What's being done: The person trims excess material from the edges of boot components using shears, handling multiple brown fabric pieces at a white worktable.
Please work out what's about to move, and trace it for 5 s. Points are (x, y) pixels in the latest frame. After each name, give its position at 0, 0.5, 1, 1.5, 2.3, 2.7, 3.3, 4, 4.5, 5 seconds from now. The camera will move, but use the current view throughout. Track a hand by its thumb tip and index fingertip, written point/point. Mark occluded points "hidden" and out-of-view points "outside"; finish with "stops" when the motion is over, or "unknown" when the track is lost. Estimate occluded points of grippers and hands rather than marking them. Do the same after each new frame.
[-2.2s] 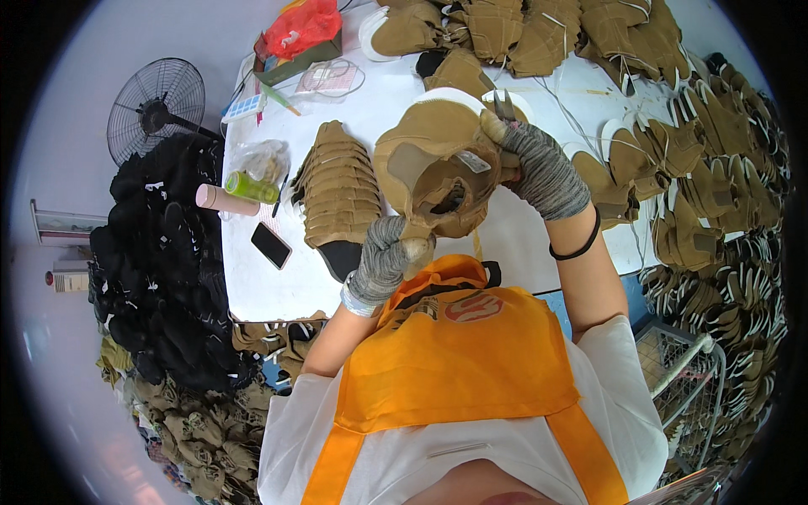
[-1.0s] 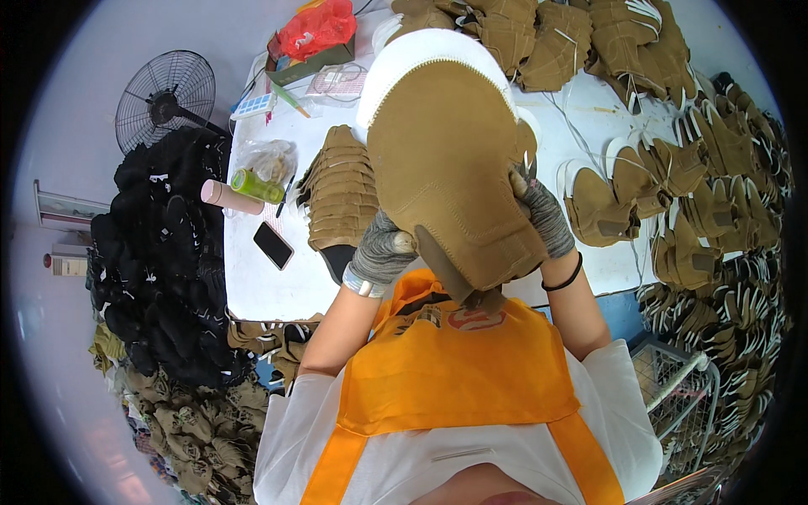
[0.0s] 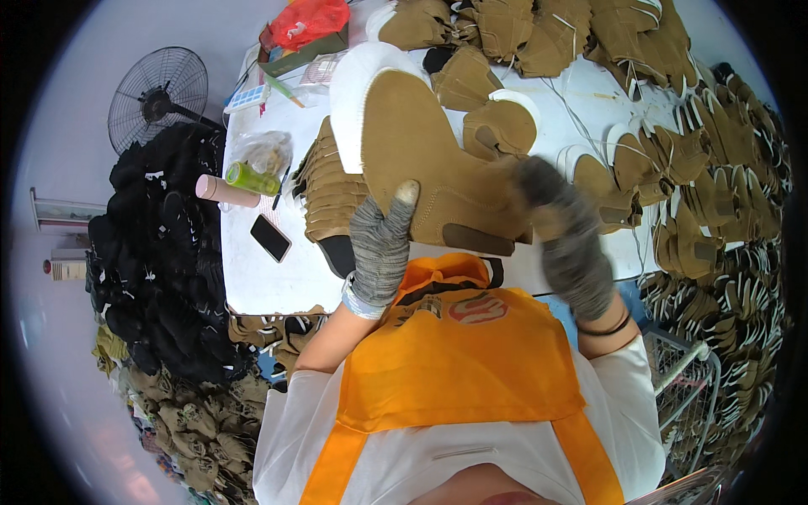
small thread shears: (499, 170) (462, 199) (463, 203) (483, 197) (464, 262) (475, 226) (543, 171) (517, 165) (549, 155) (540, 160)
brown boot upper with white toe: (429, 164) (412, 176) (409, 178) (414, 179) (424, 170) (421, 168) (443, 164) (421, 180) (444, 185) (442, 179)
left hand: (411, 187)/(417, 177) (404, 193)/(421, 182) (415, 198)/(431, 182) (416, 193)/(435, 178) (438, 188)/(430, 176) (426, 182)/(420, 168) (430, 194)/(423, 171) (365, 189)/(374, 149) (389, 174)/(389, 145) (396, 176)/(390, 146)
right hand: (519, 210)/(507, 173) (472, 217)/(475, 183) (473, 217)/(472, 185) (473, 216)/(473, 183) (467, 236)/(467, 220) (477, 217)/(471, 197) (528, 162)/(527, 151) (491, 202)/(482, 167) (528, 154)/(522, 137) (518, 156)/(517, 133)

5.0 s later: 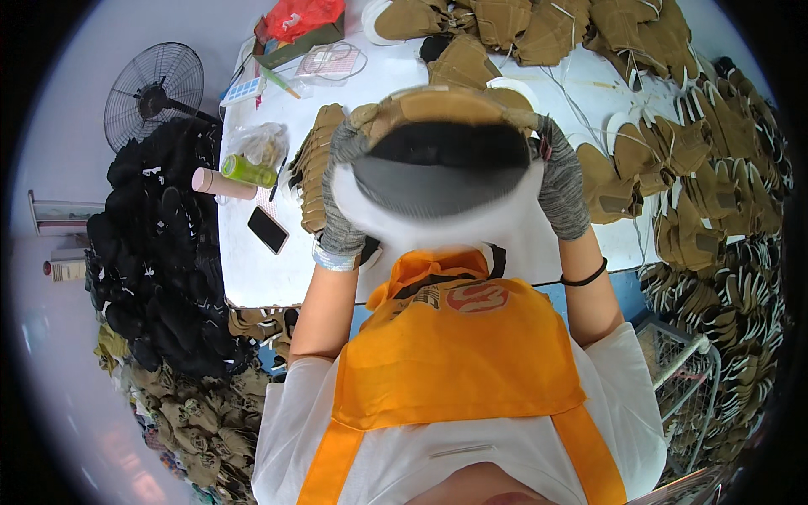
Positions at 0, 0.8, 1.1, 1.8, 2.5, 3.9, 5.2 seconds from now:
small thread shears: (540, 146) (491, 151) (484, 162) (503, 184) hidden (581, 131) (611, 132)
brown boot upper with white toe: (439, 164) (437, 163) (436, 174) (452, 204) (462, 202) (445, 196) (445, 196)
brown boot upper with white toe: (510, 95) (510, 95) (510, 95) (510, 95) (510, 95) (537, 108) (560, 74)
left hand: (392, 161)/(386, 131) (402, 162)/(408, 163) (403, 175)/(406, 176) (410, 199)/(406, 198) (416, 203)/(419, 200) (444, 136)/(437, 129) (486, 89)/(507, 95)
right hand: (518, 142)/(517, 119) (477, 160)/(481, 162) (474, 189)/(474, 171) (490, 187)/(491, 193) (503, 219)/(506, 217) (567, 121)/(557, 127) (586, 118)/(577, 109)

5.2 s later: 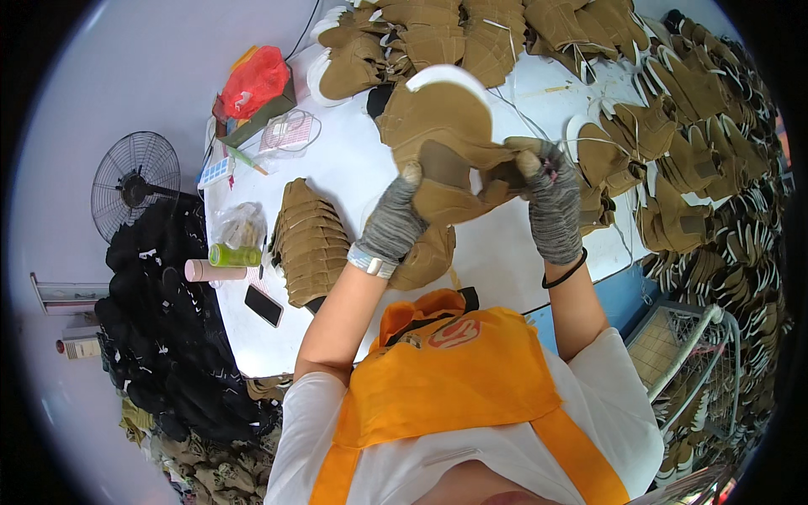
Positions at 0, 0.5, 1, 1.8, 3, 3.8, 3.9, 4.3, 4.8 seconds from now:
small thread shears: (550, 164) (476, 157) (431, 202) (433, 250) (455, 250) hidden hidden hidden (438, 211)
brown boot upper with white toe: (452, 151) (396, 211) (379, 214) (330, 185) (383, 228) (446, 156) (434, 159) (394, 208) (368, 239)
left hand: (410, 161)/(440, 153) (335, 235)/(360, 197) (318, 259)/(346, 203) (283, 246)/(307, 199) (327, 254)/(360, 213) (366, 248)/(325, 209) (374, 249)/(344, 207) (348, 238)/(361, 214) (308, 245)/(332, 219)
right hand: (520, 159)/(510, 149) (447, 184)/(444, 187) (410, 239)/(409, 228) (407, 265)/(401, 258) (418, 262)/(417, 213) (484, 202)/(451, 206) (485, 200)/(453, 203) (443, 274)/(474, 219) (424, 223)/(423, 220)

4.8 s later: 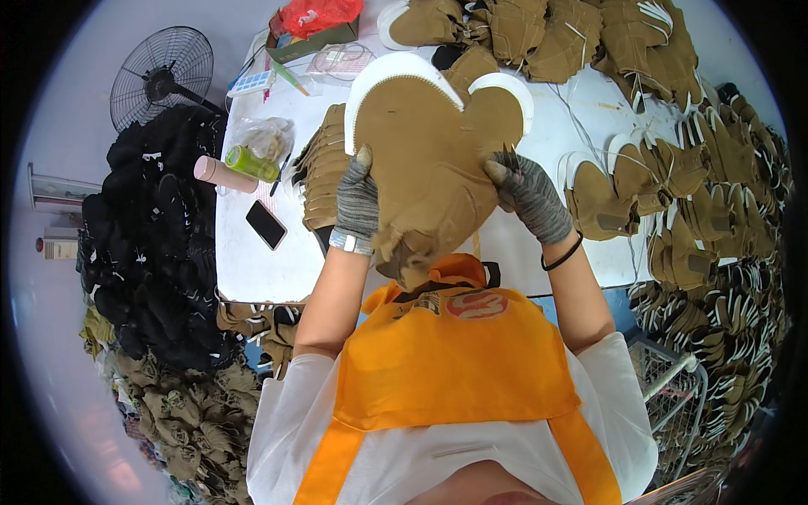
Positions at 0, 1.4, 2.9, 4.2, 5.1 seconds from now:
small thread shears: (509, 159) (486, 145) (509, 206) (569, 134) (567, 166)
brown boot upper with white toe: (419, 170) (436, 174) (463, 200) (512, 233) (512, 233)
brown boot upper with white toe: (497, 114) (497, 114) (497, 114) (521, 68) (441, 155)
left hand: (366, 151)/(393, 138) (376, 167)/(388, 156) (421, 209)/(413, 194) (455, 186)/(440, 141) (421, 213)/(413, 180)
right hand: (496, 164)/(487, 165) (465, 148)/(461, 149) (494, 204)/(501, 200) (560, 128)/(553, 115) (531, 169)/(529, 156)

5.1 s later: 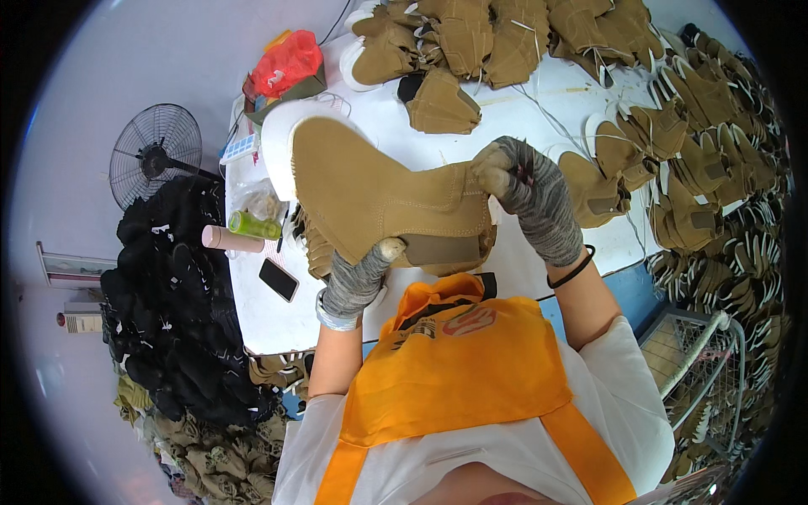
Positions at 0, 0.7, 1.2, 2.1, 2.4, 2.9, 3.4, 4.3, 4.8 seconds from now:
small thread shears: (516, 168) hidden hidden hidden hidden hidden (431, 260) (493, 187) (486, 199)
brown boot upper with white toe: (385, 196) (366, 193) (400, 195) (408, 187) (403, 189) (407, 163) (410, 161) (407, 174) (400, 191)
left hand: (395, 247)/(386, 218) (355, 233)/(353, 196) (341, 205)/(371, 184) (351, 204)/(392, 179) (364, 209)/(404, 181) (347, 192)/(399, 167) (349, 191)/(399, 166) (364, 195)/(380, 170) (370, 197)/(388, 178)
right hand: (480, 182)/(479, 169) (487, 176)/(486, 173) (459, 214)/(438, 218) (497, 152)/(483, 149) (466, 191)/(479, 146) (428, 220)/(427, 180) (422, 254)/(399, 226) (470, 199)/(459, 163) (465, 221)/(447, 186)

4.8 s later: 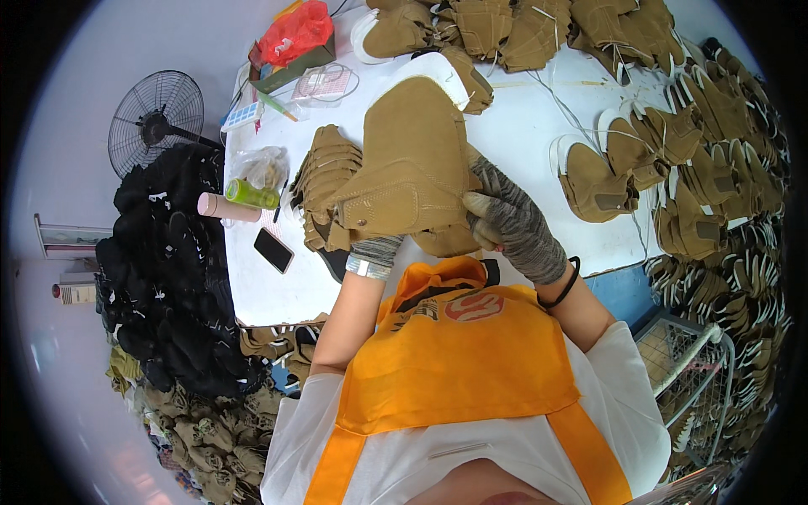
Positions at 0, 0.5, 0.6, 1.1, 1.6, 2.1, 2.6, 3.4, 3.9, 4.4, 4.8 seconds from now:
small thread shears: (498, 181) (489, 193) (496, 183) hidden hidden hidden (474, 202) (469, 164) (471, 161) (472, 160) (491, 166)
brown boot upper with white toe: (407, 164) (422, 166) (428, 159) (465, 134) (444, 127) (407, 98) (395, 108) (397, 106) (399, 107) (411, 105) (414, 106)
left hand: (374, 169)/(394, 151) (366, 170)/(388, 152) (360, 171)/(379, 154) (415, 191)/(397, 165) (435, 245)/(418, 190) (422, 191)/(413, 166) (436, 199)/(412, 168) (437, 187)/(414, 161) (456, 197)/(434, 168) (455, 194)/(436, 164) (451, 194)/(435, 171)
right hand: (474, 201)/(457, 164) (475, 191)/(455, 191) (478, 181)/(464, 179) (483, 177)/(477, 161) (487, 147)/(482, 133) (481, 151)/(487, 110) (458, 188)/(461, 148) (460, 191)/(469, 172) (464, 190)/(462, 171) (473, 175)/(471, 168) (476, 159)/(482, 129)

